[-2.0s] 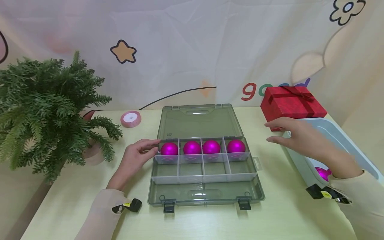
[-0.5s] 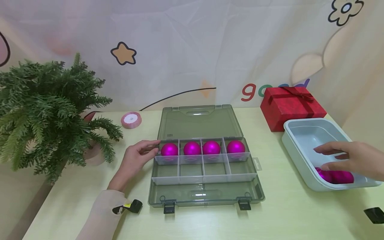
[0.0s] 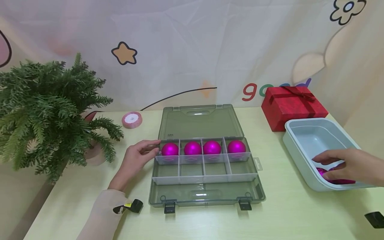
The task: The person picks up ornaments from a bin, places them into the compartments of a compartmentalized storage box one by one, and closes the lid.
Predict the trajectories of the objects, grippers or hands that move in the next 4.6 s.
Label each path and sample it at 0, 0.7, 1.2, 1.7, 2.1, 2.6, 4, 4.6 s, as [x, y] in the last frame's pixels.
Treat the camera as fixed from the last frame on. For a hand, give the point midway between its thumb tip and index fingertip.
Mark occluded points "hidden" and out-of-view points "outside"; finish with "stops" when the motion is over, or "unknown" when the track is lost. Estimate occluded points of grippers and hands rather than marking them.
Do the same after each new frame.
magenta ball ornament: [323, 174] [324, 173] [323, 170] [319, 152] [305, 140] [281, 137] [203, 151] [175, 159]
right hand: [310, 166] [311, 170] [311, 165] [312, 147] [299, 137] [279, 135] [203, 147] [175, 156]

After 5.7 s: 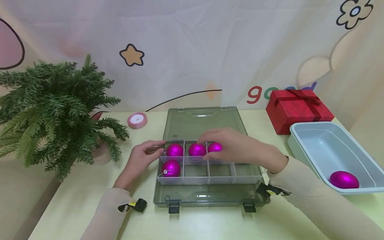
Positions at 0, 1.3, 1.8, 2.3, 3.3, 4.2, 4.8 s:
magenta ball ornament: [344, 180] [344, 180] hidden hidden [288, 137] [226, 146] [206, 154]
right hand: [204, 150] [320, 160] unknown

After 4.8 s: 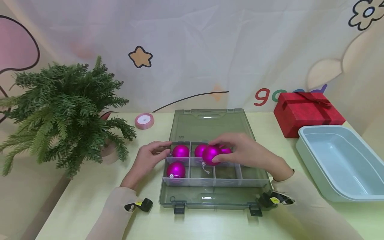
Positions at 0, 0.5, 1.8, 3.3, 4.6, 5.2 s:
magenta ball ornament: [212, 155] [204, 163] [201, 171] stops
right hand: [212, 151] [204, 159] [246, 133] [253, 138] stops

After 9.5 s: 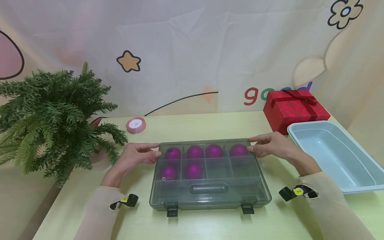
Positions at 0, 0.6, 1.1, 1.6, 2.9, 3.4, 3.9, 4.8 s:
translucent gray compartment storage box: [208, 173] [208, 166] [205, 158] [207, 148] [207, 132] [206, 129] stops
left hand: [164, 147] [164, 143] [165, 137] [168, 130] [171, 117] [171, 115] [169, 115] [171, 137]
right hand: [246, 143] [245, 137] [243, 133] [242, 126] [239, 112] [238, 111] [241, 111] [241, 131]

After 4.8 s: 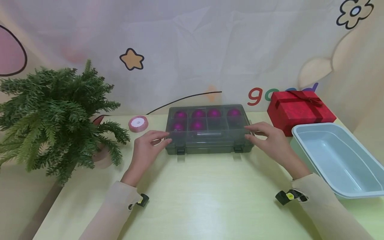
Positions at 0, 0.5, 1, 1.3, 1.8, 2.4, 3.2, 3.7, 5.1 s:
left hand: [174, 136] [172, 140] [173, 141] [173, 141] [173, 142] [178, 146] [182, 146] [181, 145] [171, 136]

